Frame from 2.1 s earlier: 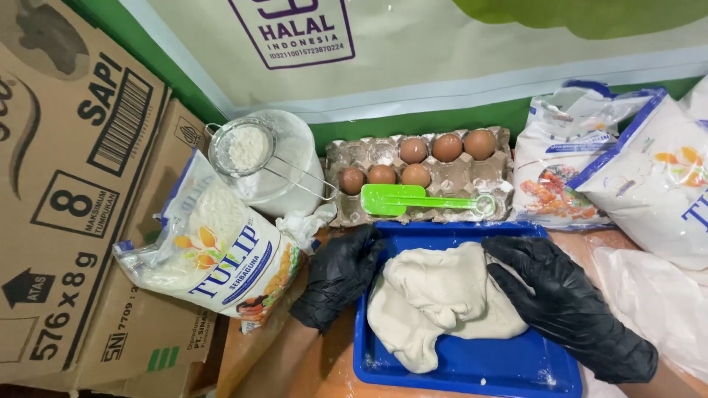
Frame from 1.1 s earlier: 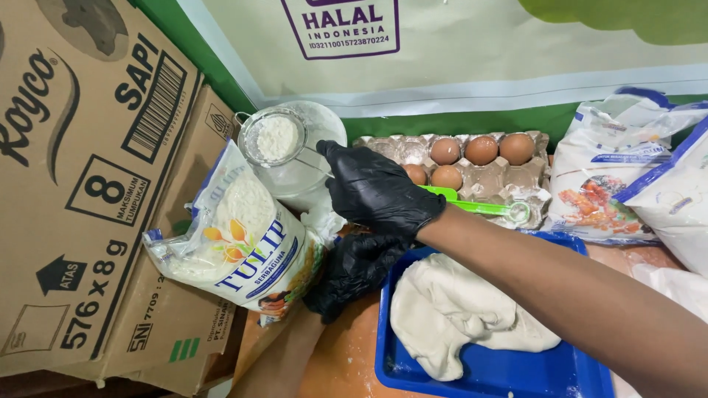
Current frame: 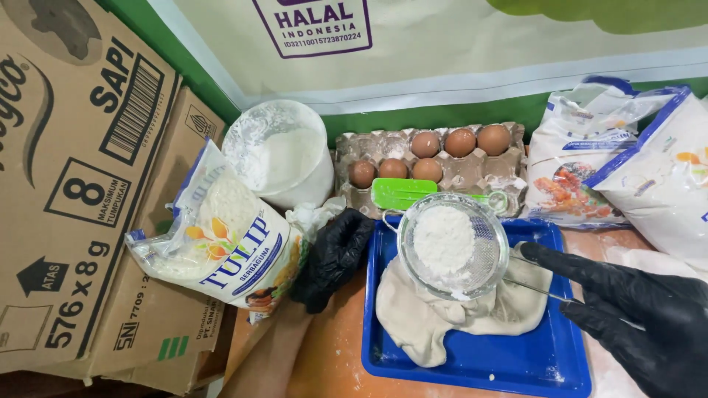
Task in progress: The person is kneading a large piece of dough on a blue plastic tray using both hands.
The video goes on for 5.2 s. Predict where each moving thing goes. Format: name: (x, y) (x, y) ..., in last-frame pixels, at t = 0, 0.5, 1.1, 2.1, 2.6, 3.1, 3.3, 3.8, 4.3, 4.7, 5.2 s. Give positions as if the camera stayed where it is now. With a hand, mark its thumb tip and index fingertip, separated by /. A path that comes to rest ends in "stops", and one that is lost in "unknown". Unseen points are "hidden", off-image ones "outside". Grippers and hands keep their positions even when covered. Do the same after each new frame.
small metal flour sieve: (455, 247) (441, 261) (454, 252) (535, 257) (487, 268) (438, 278) (418, 282) (297, 133) (264, 135) (274, 143) (274, 143)
left hand: (367, 222)/(368, 232) (373, 231)/(370, 234) (371, 227)/(368, 233) (373, 226)/(369, 234) (372, 225)/(371, 229) (373, 226)/(371, 230) (373, 234)/(366, 237) (369, 226)/(366, 232) (369, 223)/(369, 225) (370, 229)/(365, 225) (408, 264)/(397, 230)
right hand: (571, 304)/(543, 244) (557, 322)/(528, 254) (570, 318)/(542, 252) (658, 328)/(632, 268) unknown

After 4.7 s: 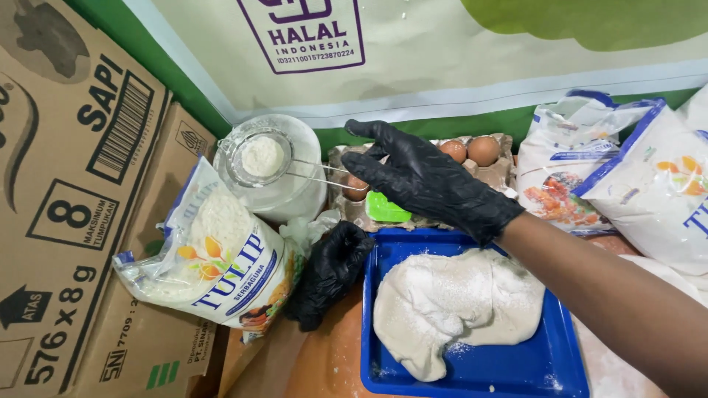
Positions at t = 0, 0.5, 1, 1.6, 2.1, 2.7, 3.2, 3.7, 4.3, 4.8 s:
large piece of white dough: (454, 305) (454, 305) (461, 302) (466, 306) (460, 308) (457, 313) (471, 329) (466, 329) (455, 333) (459, 317)
left hand: (365, 243)/(360, 239) (405, 279)/(393, 244) (433, 319)/(428, 250) (432, 315)/(422, 276) (455, 341)/(458, 268) (453, 306)/(450, 265) (447, 344)/(462, 299) (442, 304)/(457, 296) (425, 370)/(446, 287) (437, 300)/(450, 271)
right hand: (348, 164)/(344, 127) (518, 290)/(505, 247) (522, 327)/(496, 252) (511, 337)/(494, 266) (471, 349)/(483, 256) (482, 300)/(465, 269) (481, 360)/(466, 278) (486, 309)/(472, 301) (488, 386)/(453, 292) (473, 305)/(450, 274)

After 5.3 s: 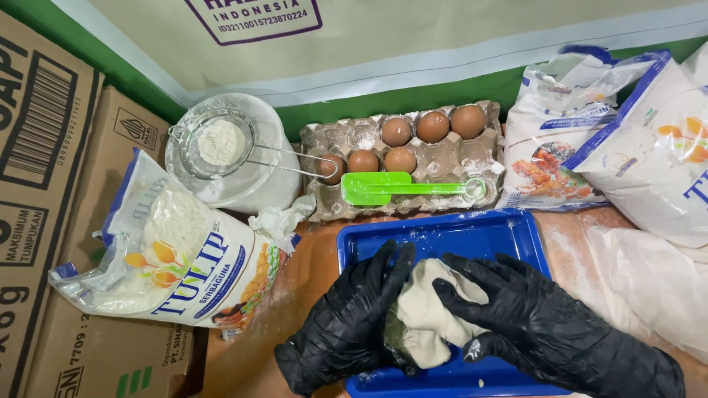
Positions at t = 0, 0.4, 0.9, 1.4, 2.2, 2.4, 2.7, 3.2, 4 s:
large piece of white dough: (434, 310) (436, 315) (447, 301) (450, 301) (449, 296) (454, 300) (451, 297) (451, 304) (461, 297)
left hand: (414, 338)/(412, 253) (402, 320)/(417, 290) (421, 304)/(427, 262) (401, 337)/(425, 270) (426, 337)/(430, 266) (435, 317)/(433, 282) (437, 313)/(428, 293) (445, 361)/(434, 228) (425, 304)/(448, 293)
right hand: (463, 349)/(439, 289) (453, 340)/(421, 261) (470, 287)/(453, 293) (509, 342)/(447, 266) (465, 325)/(449, 269) (472, 321)/(459, 233) (445, 339)/(433, 236) (457, 289)/(427, 285) (472, 307)/(470, 292)

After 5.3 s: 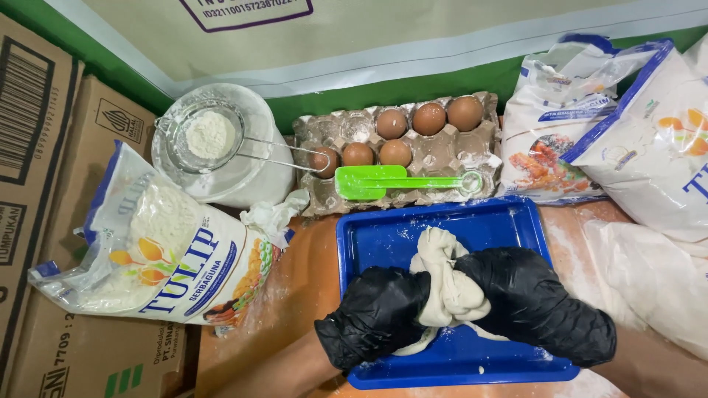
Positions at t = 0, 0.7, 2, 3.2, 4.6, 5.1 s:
large piece of white dough: (447, 292) (440, 289) (454, 309) (417, 316) (448, 303) (426, 314)
left hand: (427, 323)/(428, 279) (417, 324)/(421, 293) (435, 315)/(439, 264) (381, 282)/(390, 273) (364, 256)/(371, 239) (365, 258)/(373, 239)
right hand: (450, 296)/(449, 286) (428, 332)/(419, 214) (473, 299)/(453, 237) (426, 339)/(408, 308) (408, 348)/(371, 289) (410, 328)/(386, 288)

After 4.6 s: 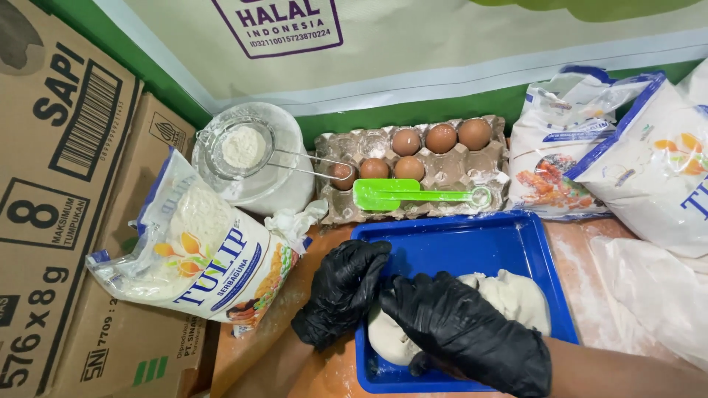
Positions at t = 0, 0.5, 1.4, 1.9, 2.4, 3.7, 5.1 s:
large piece of white dough: (459, 312) (439, 316) (495, 320) (456, 303) (463, 315) (451, 303) (465, 302)
left hand: (380, 263)/(387, 246) (381, 265)/(388, 247) (366, 255)/(360, 232) (367, 248)/(361, 229) (365, 248)/(361, 228) (364, 246)/(360, 228) (447, 290)/(458, 264)
right hand: (419, 356)/(385, 295) (422, 331)/(401, 291) (505, 348)/(470, 274) (440, 354)/(420, 271) (409, 282)/(414, 294) (410, 322)/(401, 260) (473, 310)/(459, 274)

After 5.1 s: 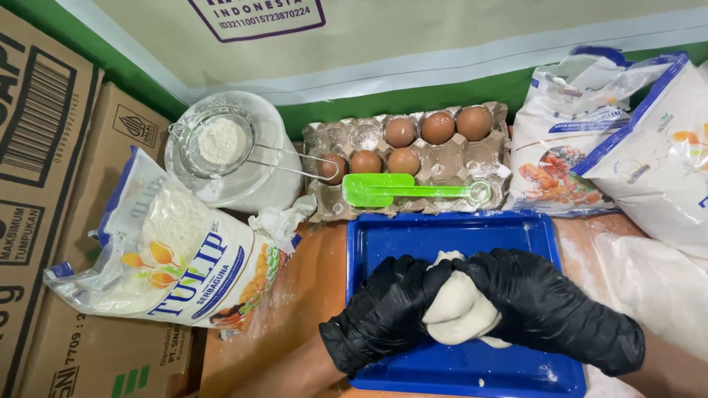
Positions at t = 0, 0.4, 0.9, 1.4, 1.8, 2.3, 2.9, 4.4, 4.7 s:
large piece of white dough: (459, 303) (454, 303) (457, 311) (451, 308) (462, 314) (469, 313) (464, 308) (444, 302) (441, 300)
left hand: (440, 292)/(452, 265) (431, 304)/(438, 275) (448, 314)/(439, 313) (448, 372)/(432, 261) (437, 312)/(441, 287) (453, 311)/(460, 289) (444, 352)/(437, 255) (426, 320)/(442, 271) (425, 309)/(434, 280)
right hand: (467, 309)/(453, 273) (465, 310)/(457, 275) (469, 373)/(457, 235) (469, 308)/(457, 295) (478, 323)/(458, 267) (477, 310)/(457, 261) (482, 362)/(470, 244) (468, 296)/(447, 258) (467, 297)/(450, 261)

